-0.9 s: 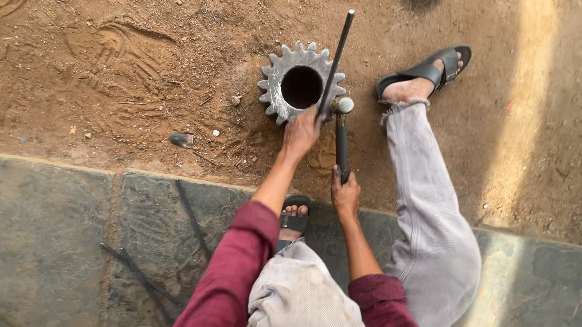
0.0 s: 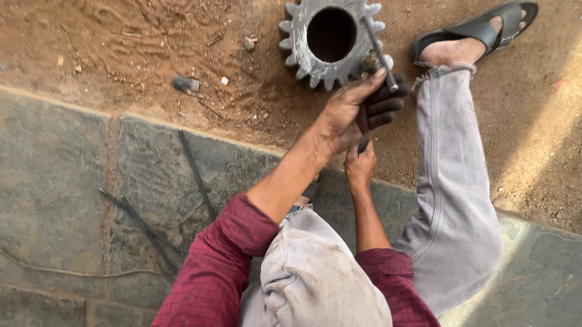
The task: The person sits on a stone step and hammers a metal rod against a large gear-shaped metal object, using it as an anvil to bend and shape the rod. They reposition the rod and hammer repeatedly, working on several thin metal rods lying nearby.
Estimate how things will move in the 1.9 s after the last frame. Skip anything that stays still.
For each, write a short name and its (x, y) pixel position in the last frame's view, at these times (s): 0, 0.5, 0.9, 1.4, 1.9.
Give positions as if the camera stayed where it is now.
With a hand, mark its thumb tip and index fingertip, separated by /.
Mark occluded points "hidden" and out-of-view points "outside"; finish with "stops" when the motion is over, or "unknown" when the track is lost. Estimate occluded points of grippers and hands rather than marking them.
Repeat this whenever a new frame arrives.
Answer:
thin metal rod: (378, 51) (379, 51) (383, 53) (385, 57) (389, 58)
left hand: (377, 74)/(397, 76) (380, 74)/(394, 86) (387, 75)/(399, 91) (386, 76)/(398, 90) (388, 75)/(405, 91)

